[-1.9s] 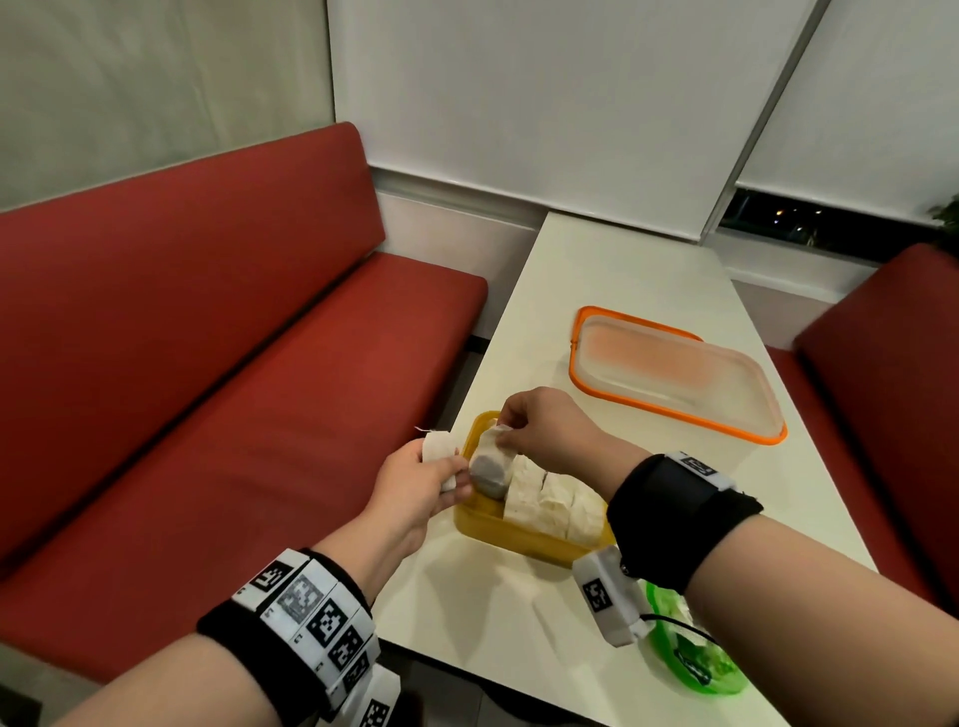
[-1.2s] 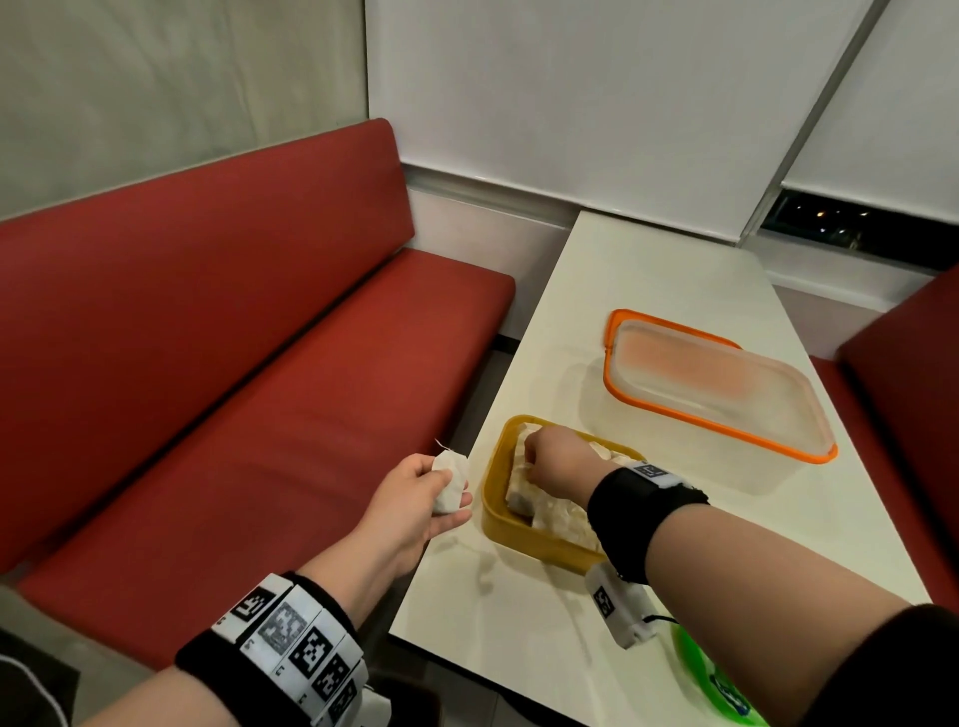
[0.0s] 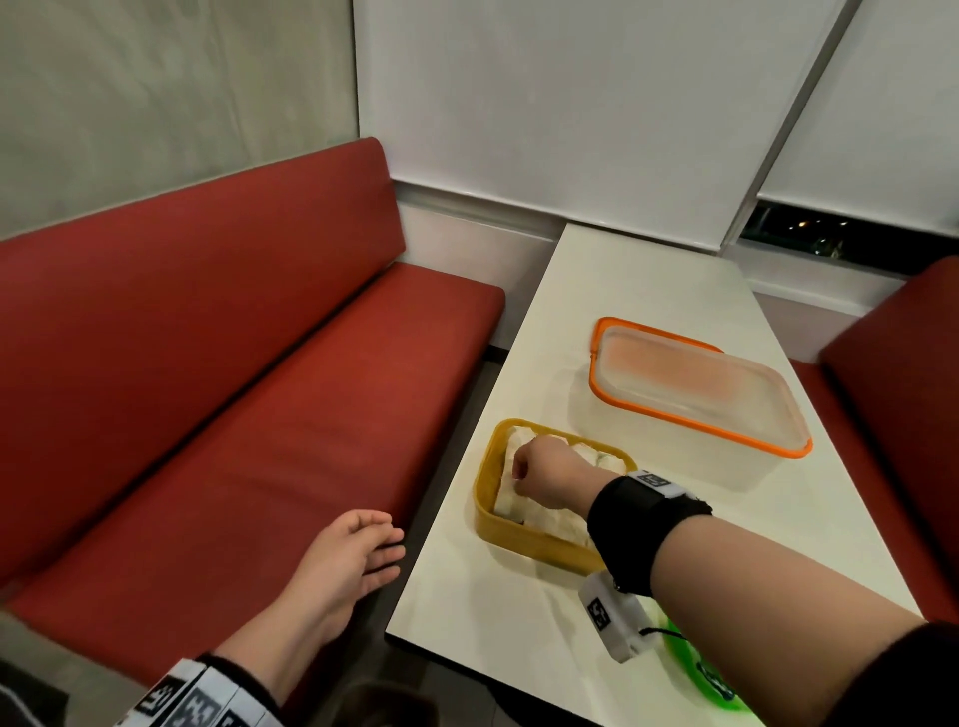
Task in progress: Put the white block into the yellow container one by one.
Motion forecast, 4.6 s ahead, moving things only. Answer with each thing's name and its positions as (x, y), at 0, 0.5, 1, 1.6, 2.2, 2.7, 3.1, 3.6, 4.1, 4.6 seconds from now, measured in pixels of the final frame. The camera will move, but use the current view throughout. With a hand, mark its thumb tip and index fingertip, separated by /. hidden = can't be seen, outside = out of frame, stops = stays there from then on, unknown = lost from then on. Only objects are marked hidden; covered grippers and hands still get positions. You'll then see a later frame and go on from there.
green plastic bag: (704, 672) (704, 672) (704, 672) (710, 631) (742, 604) (731, 611) (731, 633) (737, 627) (748, 639) (774, 649)
white block sachet: hidden hidden hidden hidden hidden hidden hidden hidden (766, 619) (796, 611)
left hand: (388, 528)/(393, 522) (408, 518)/(415, 513) (693, 597)/(701, 590) (703, 627)/(693, 586) (717, 631)/(717, 554) (712, 627)/(694, 551) (714, 647)/(702, 563) (719, 624)/(706, 563) (716, 649)/(697, 578) (751, 597)/(737, 564)
right hand: (523, 477)/(514, 478) (609, 466)/(612, 462) (821, 675)/(823, 670) (751, 638)/(748, 594) (783, 651)/(759, 606) (786, 620)/(775, 570) (775, 634)/(734, 600) (753, 619)/(743, 616) (771, 611)/(788, 641) (801, 603)/(802, 613)

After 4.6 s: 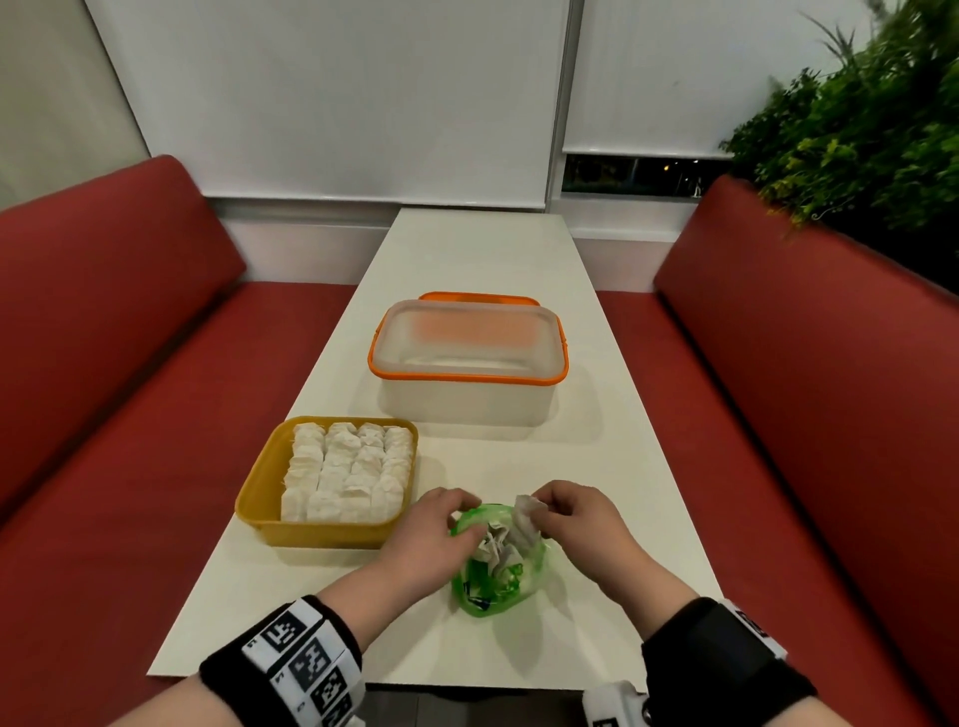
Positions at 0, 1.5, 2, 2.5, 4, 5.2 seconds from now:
green plastic bag: (496, 561) (488, 584) stops
white block sachet: hidden (455, 531) (443, 528) (431, 524) hidden (214, 492)
white block sachet: (526, 520) (507, 506) (471, 532) (433, 513) hidden (215, 485)
white block sachet: hidden hidden hidden hidden (464, 528) (287, 480)
left hand: (488, 521)/(485, 494) (463, 515)/(467, 516) (468, 483)/(500, 517) (436, 515)/(446, 505) (465, 495)/(491, 509) (210, 494)/(228, 474)
right hand: (530, 512)/(530, 520) (524, 513)/(530, 509) (494, 518)/(490, 516) (472, 548)/(485, 543) (474, 502)/(472, 505) (292, 458)/(288, 460)

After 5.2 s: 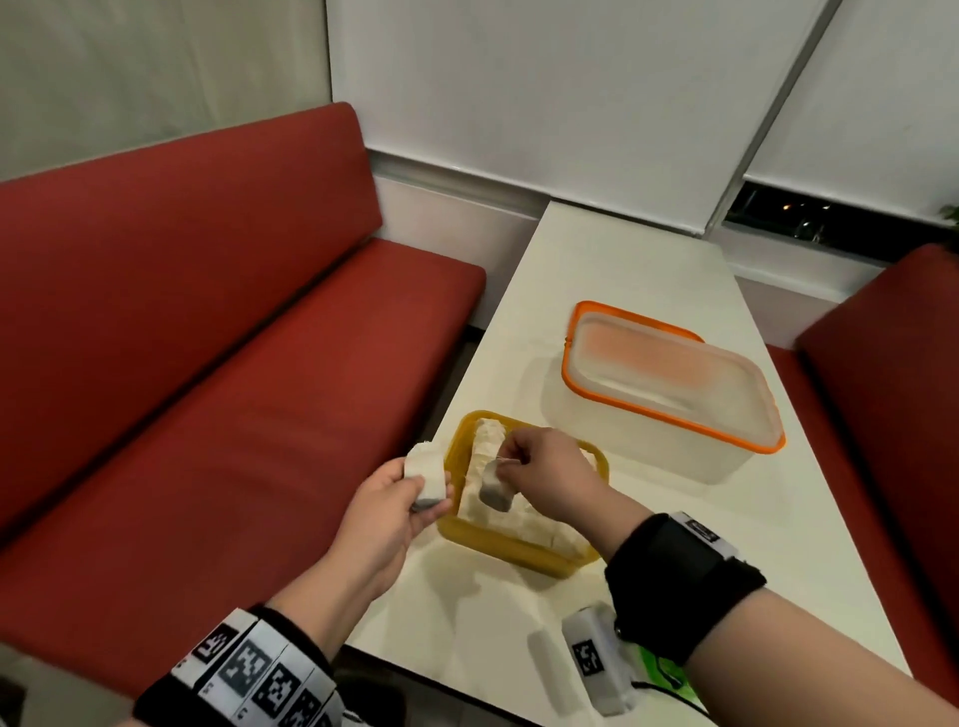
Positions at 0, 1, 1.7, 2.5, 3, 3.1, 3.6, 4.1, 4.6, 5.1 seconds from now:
white block sachet: (426, 477) (447, 491) (417, 470) (428, 492) (431, 492) (431, 491) (432, 490) (470, 464) (484, 500) hidden
white block sachet: (427, 469) (454, 483) (472, 496) hidden hidden hidden hidden hidden hidden hidden
left hand: (421, 478)/(441, 462) (461, 489)/(464, 466) (412, 463)/(424, 467) (423, 486)/(437, 485) (428, 487)/(441, 486) (427, 486)/(440, 485) (427, 485)/(441, 485) (464, 460)/(468, 463) (476, 490)/(485, 488) (476, 488)/(478, 482)
right hand: (504, 463)/(500, 464) (458, 468)/(463, 466) (485, 474)/(476, 475) (473, 497)/(463, 500) (465, 498)/(460, 501) (464, 498)/(459, 501) (470, 493)/(466, 490) (495, 494)/(487, 460) (710, 594)/(714, 593) (767, 648)/(776, 660)

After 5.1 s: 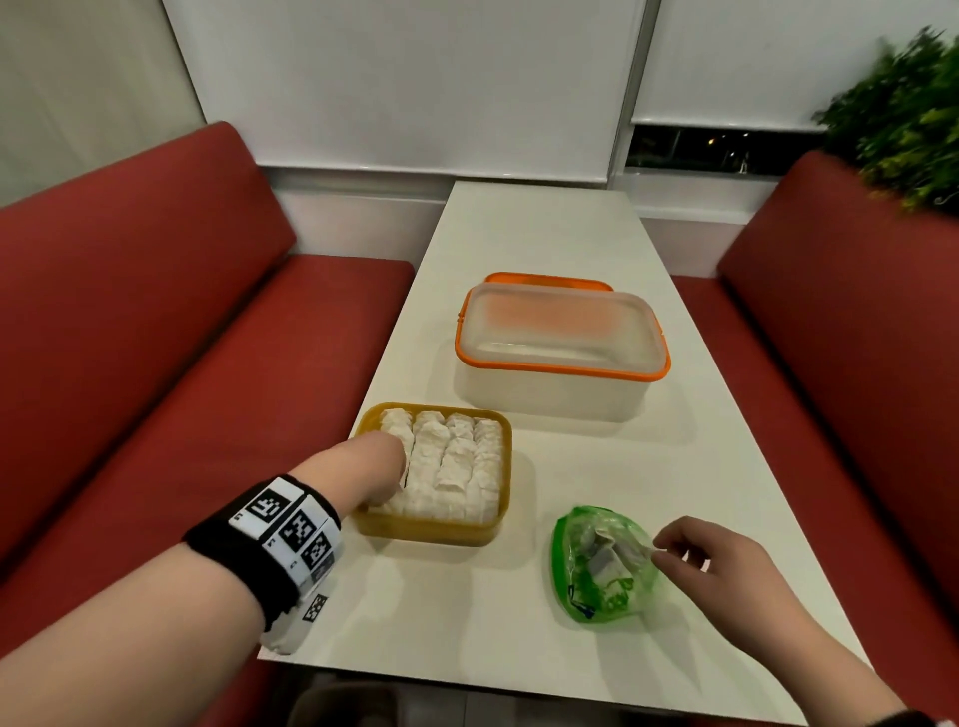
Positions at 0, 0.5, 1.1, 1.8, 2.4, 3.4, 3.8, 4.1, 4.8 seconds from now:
green plastic bag: (602, 565) (602, 565) (610, 563) (617, 562) (626, 573) (668, 588) (724, 613) stops
white block sachet: hidden hidden hidden hidden hidden (652, 530) (651, 523) (586, 497) (566, 537)
left hand: (380, 479)/(387, 472) (368, 476)/(376, 472) (607, 553)/(590, 534) (593, 595)/(581, 514) (613, 610)/(580, 521) (599, 526)/(595, 513) (644, 503)/(661, 532) (581, 477)/(599, 484) (567, 523)/(580, 521)
right hand: (654, 559)/(659, 567) (684, 588)/(688, 591) (634, 556)/(657, 526) (661, 553)/(649, 534) (660, 571)/(649, 572) (658, 537)/(651, 531) (678, 552)/(660, 532) (639, 543)/(632, 524) (616, 540)/(614, 553)

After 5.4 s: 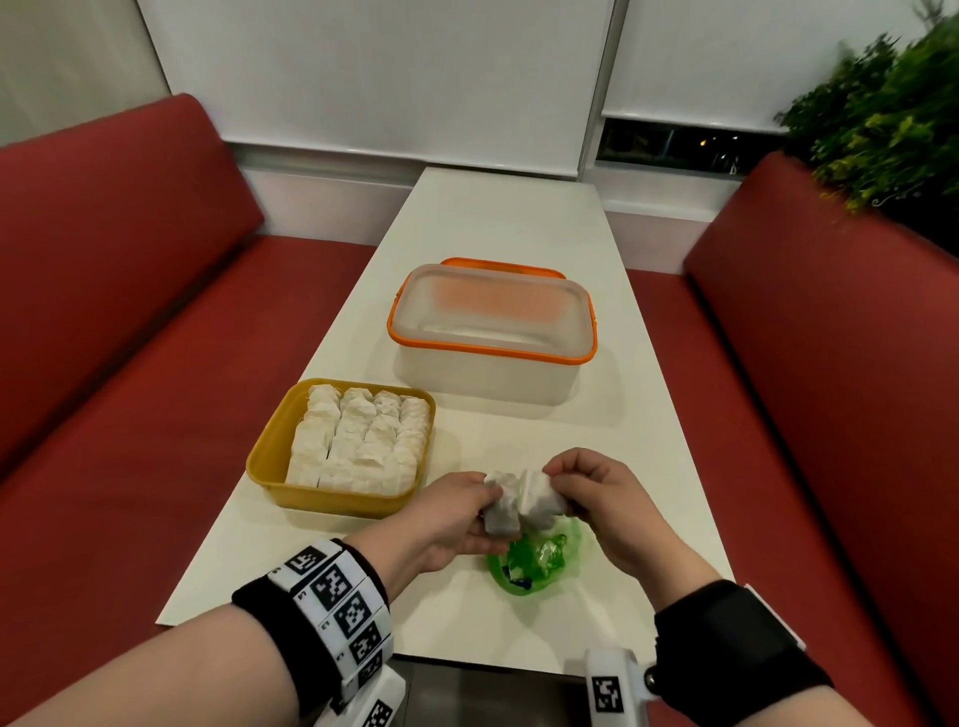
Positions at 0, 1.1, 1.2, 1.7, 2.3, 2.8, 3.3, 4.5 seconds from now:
white block sachet: (501, 507) (468, 475) (469, 479) (471, 507) (495, 497) (496, 511) (487, 513) (484, 527)
white block sachet: (541, 499) (471, 463) (470, 467) (473, 495) (500, 485) (495, 497) (490, 510) (487, 523)
white block sachet: hidden hidden hidden (511, 515) (536, 489) (507, 504) (497, 516) (487, 532)
left hand: (498, 490)/(513, 495) (473, 467)/(482, 463) (474, 471)/(481, 466) (475, 500)/(485, 495) (498, 485)/(510, 482) (504, 474)/(528, 493) (492, 509)/(502, 498) (488, 533)/(501, 521)
right hand: (554, 485)/(546, 479) (532, 499)/(527, 491) (525, 509)/(523, 501) (517, 514)/(512, 518) (537, 491)/(544, 485) (525, 532)/(513, 524) (525, 528)/(538, 530) (552, 490)/(553, 485)

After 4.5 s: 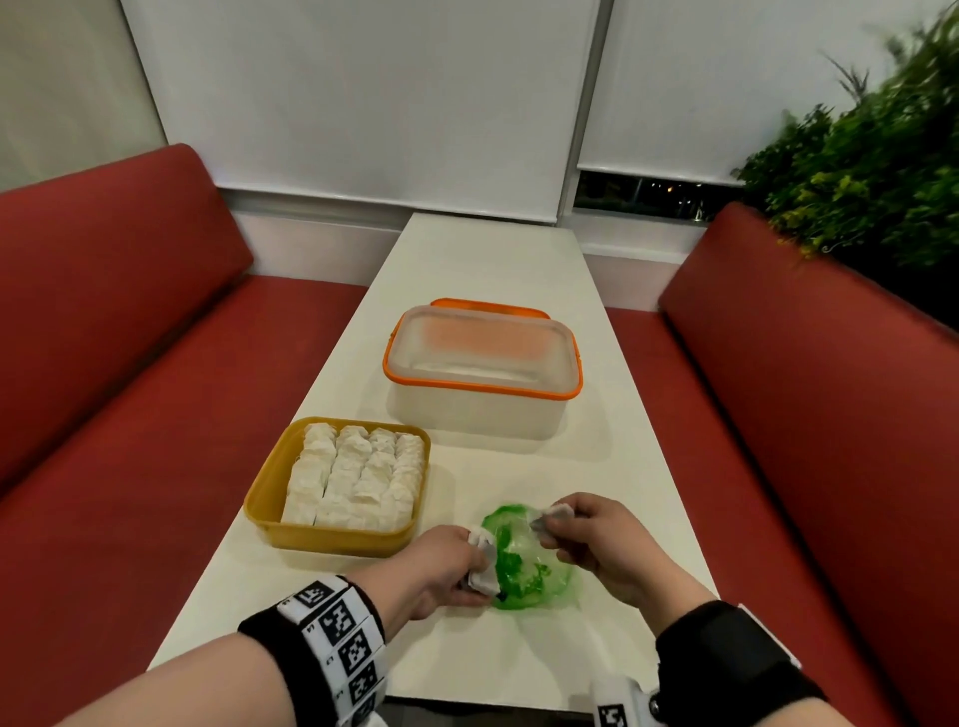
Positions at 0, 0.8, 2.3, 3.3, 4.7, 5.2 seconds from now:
white block sachet: (481, 562) (470, 533) (277, 467) (228, 491) (250, 471) (231, 469)
white block sachet: (484, 558) hidden (280, 467) (230, 488) (258, 471) (239, 471)
white block sachet: (484, 567) hidden (285, 471) (235, 493) (321, 483) (291, 509)
white block sachet: (551, 522) (473, 522) (366, 458) hidden hidden hidden
left hand: (485, 568)/(497, 555) (485, 525)/(498, 519) (286, 467)/(293, 456) (224, 493)/(243, 481) (252, 461)/(253, 454) (230, 466)/(233, 454)
right hand: (546, 522)/(547, 517) (478, 549)/(464, 543) (374, 441)/(375, 446) (273, 469)/(281, 454) (318, 463)/(315, 456) (297, 509)/(284, 502)

